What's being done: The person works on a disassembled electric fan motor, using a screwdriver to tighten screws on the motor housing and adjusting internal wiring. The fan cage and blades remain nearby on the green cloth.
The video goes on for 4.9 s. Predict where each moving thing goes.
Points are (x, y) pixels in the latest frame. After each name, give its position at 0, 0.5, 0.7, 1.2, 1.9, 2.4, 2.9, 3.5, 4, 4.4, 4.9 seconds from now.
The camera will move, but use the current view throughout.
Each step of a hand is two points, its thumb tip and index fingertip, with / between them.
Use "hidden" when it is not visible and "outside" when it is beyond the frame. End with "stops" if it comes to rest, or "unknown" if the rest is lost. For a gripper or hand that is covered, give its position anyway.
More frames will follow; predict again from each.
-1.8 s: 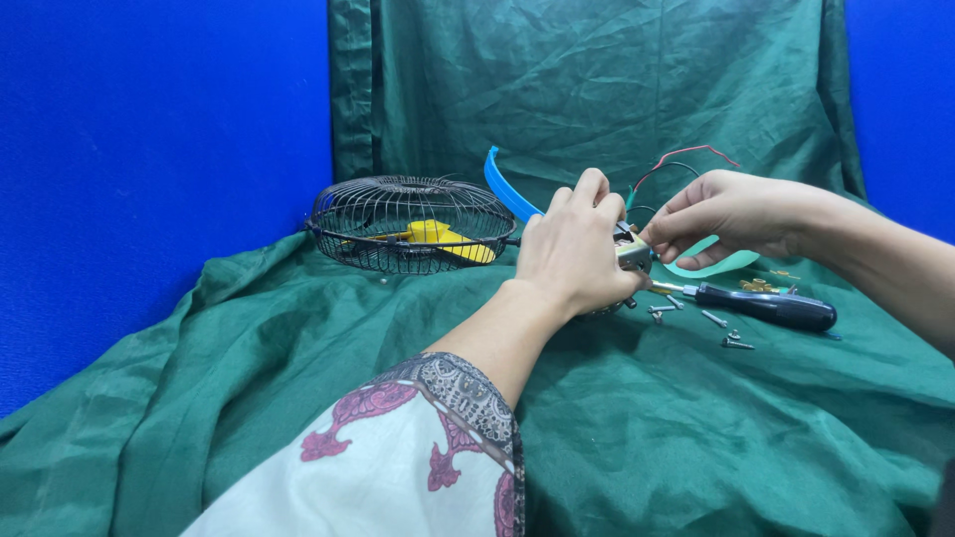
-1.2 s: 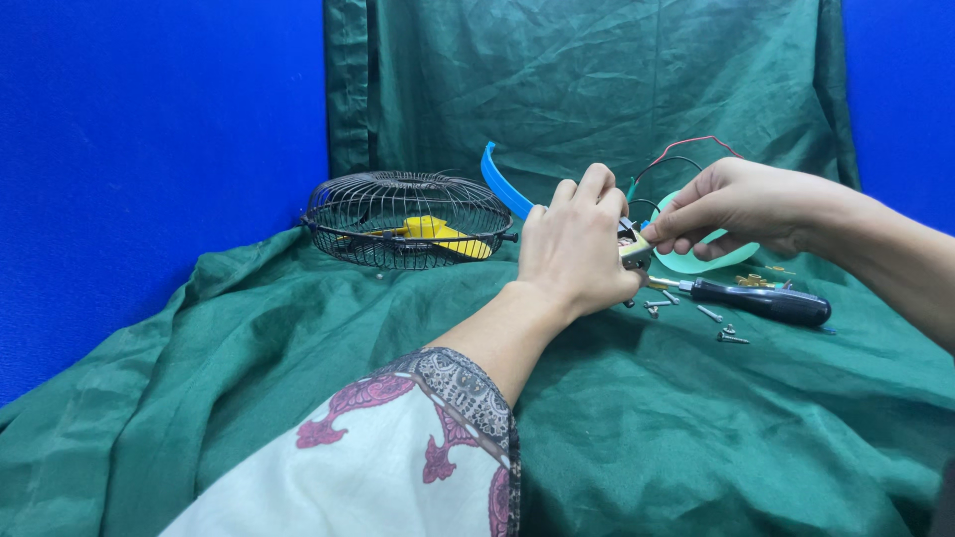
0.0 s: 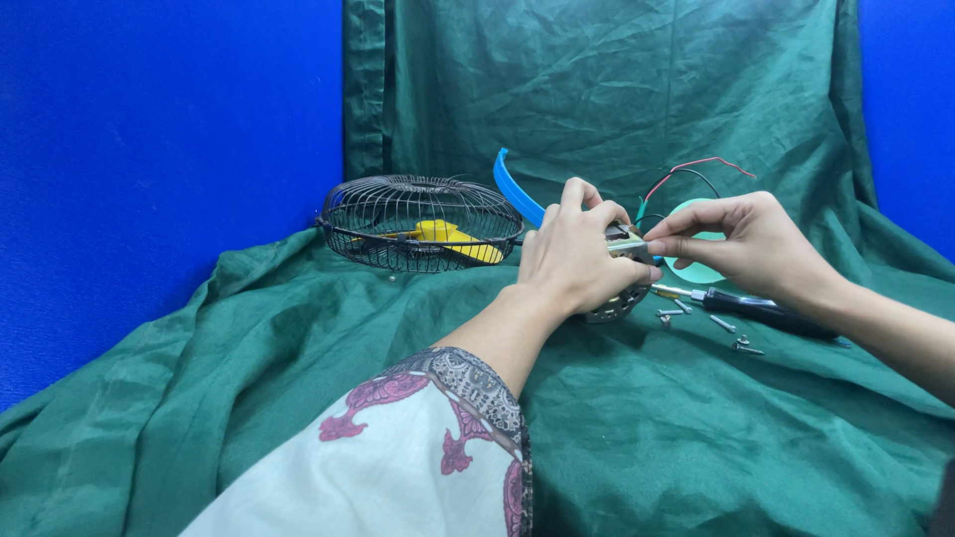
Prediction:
right hand: (664, 247)/(651, 242) (656, 255)/(646, 240) (659, 244)/(645, 234) (658, 254)/(648, 239) (661, 254)/(645, 240) (665, 255)/(652, 244) (667, 260)/(652, 245) (663, 247)/(648, 237) (656, 252)/(646, 242) (661, 258)/(647, 247) (640, 230)/(627, 254)

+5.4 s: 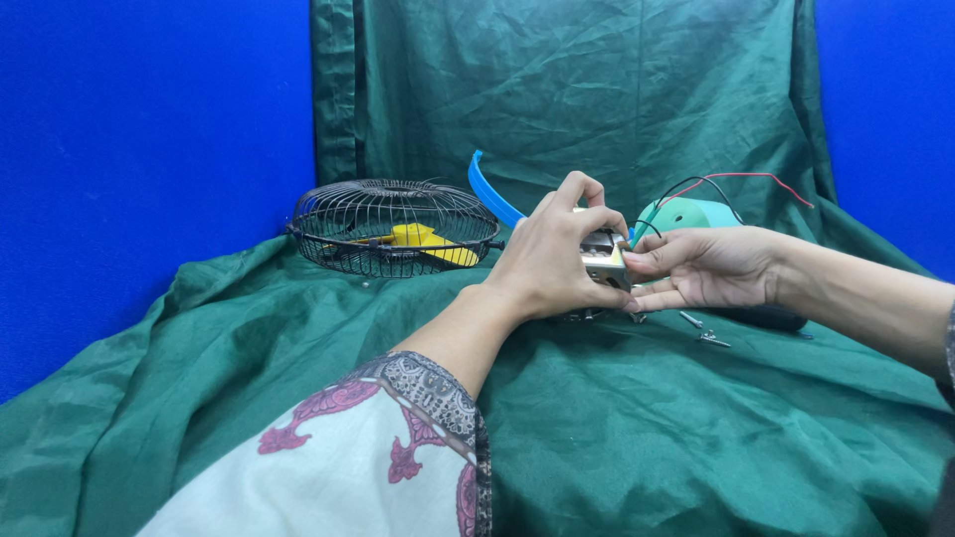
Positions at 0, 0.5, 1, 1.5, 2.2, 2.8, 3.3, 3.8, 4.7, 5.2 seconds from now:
metal fan motor with wires: (592, 265) (579, 273) (578, 273) (579, 275) (576, 275) (578, 268) (576, 270) (580, 265) (572, 266) (583, 265)
left hand: (627, 309)/(619, 238) (621, 279)/(582, 236) (607, 273)/(571, 234) (611, 281)/(575, 230) (621, 297)/(599, 234) (610, 297)/(596, 233) (615, 299)/(595, 234) (609, 299)/(589, 226) (597, 280)/(582, 226) (591, 287)/(581, 234)
right hand: (633, 255)/(610, 261) (620, 244)/(638, 244) (612, 227)/(612, 243) (612, 241)/(612, 256) (619, 240)/(595, 253) (619, 248)/(603, 258) (611, 244)/(599, 256) (615, 239)/(600, 251) (604, 252)/(613, 263) (613, 252)/(610, 271)

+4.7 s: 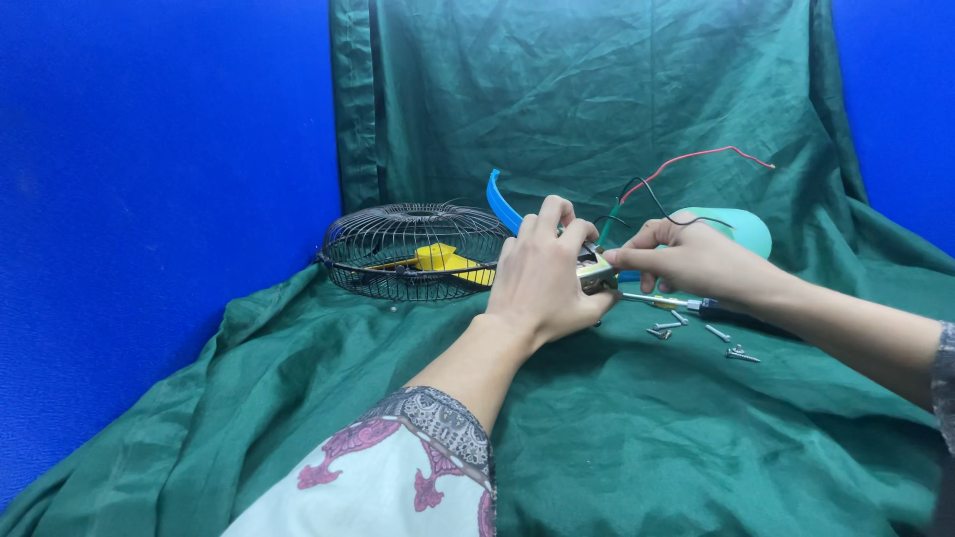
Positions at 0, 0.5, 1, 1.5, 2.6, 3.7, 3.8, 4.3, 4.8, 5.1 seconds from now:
right hand: (616, 264)/(626, 273) (625, 263)/(623, 282) (627, 259)/(630, 265) (632, 258)/(636, 270) (611, 258)/(607, 255) (617, 270)/(607, 263) (615, 269)/(606, 260) (612, 263)/(604, 257) stops

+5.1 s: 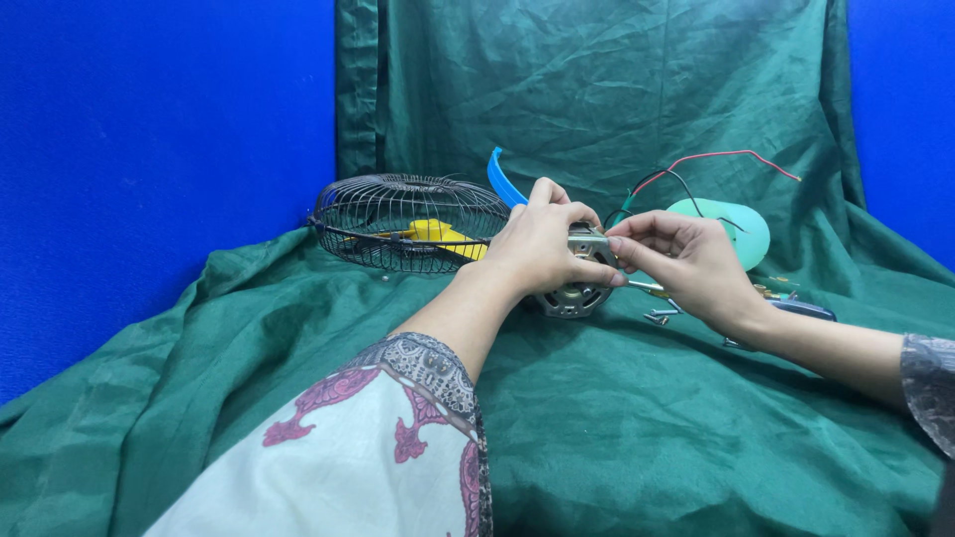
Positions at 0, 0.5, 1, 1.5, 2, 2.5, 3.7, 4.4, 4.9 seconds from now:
left hand: (618, 292)/(597, 230) (618, 291)/(596, 231) (617, 292)/(596, 231) (617, 292)/(596, 227) (616, 292)/(595, 229) (616, 293)/(598, 230) (629, 304)/(592, 237) stops

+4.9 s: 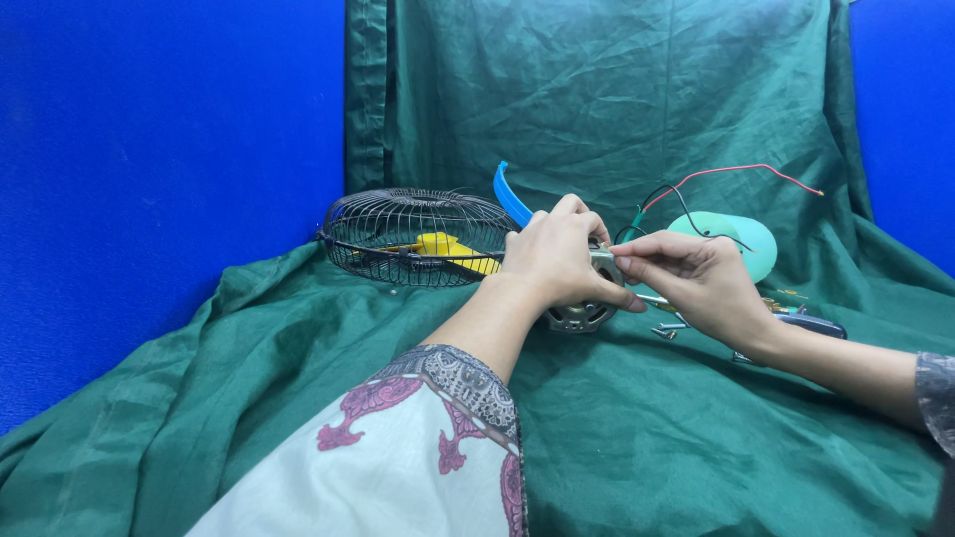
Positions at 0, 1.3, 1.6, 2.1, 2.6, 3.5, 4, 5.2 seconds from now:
black-handled screwdriver: (739, 316) (739, 316) (739, 316) (739, 316) (736, 287) (724, 263) (715, 259) (722, 274)
left hand: (637, 318)/(599, 254) (635, 315)/(599, 255) (635, 316)/(598, 253) (607, 321)/(621, 252) (577, 296)/(602, 230) (604, 302)/(591, 229) (571, 238)/(574, 228) (579, 250)/(569, 240)
right hand: (632, 268)/(617, 252) (639, 280)/(623, 255) (633, 278)/(626, 262) (676, 273)/(663, 274) (746, 296)/(723, 276) (730, 285)/(710, 249) (726, 284)/(702, 244) (717, 297)/(700, 265)

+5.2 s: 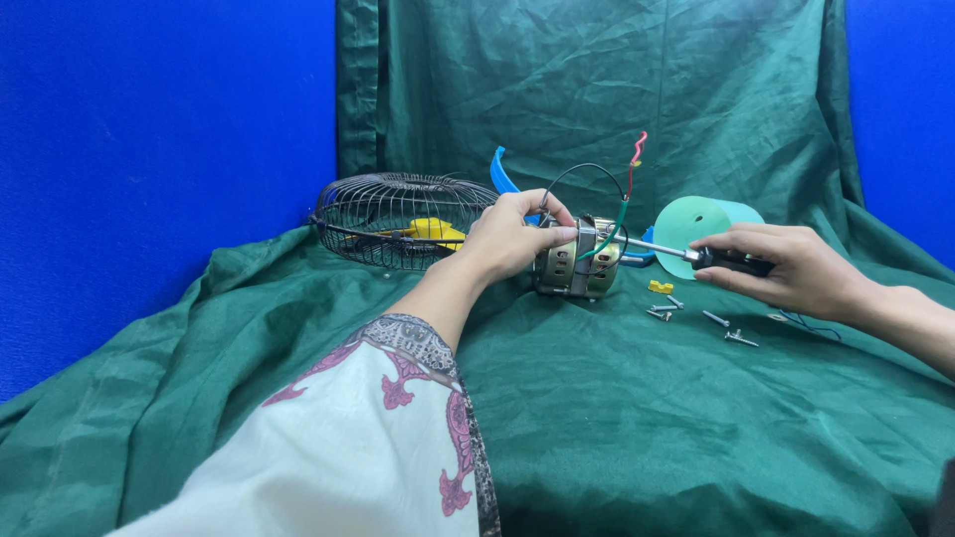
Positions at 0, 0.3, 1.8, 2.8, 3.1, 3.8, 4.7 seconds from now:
black-handled screwdriver: (712, 258) (713, 250) (721, 230) stops
right hand: (709, 282)/(693, 250) (711, 272)/(695, 243) (738, 214)/(735, 223) (729, 218)/(730, 228) (730, 219)/(731, 228) (731, 218)/(729, 224) (760, 227)/(736, 223)

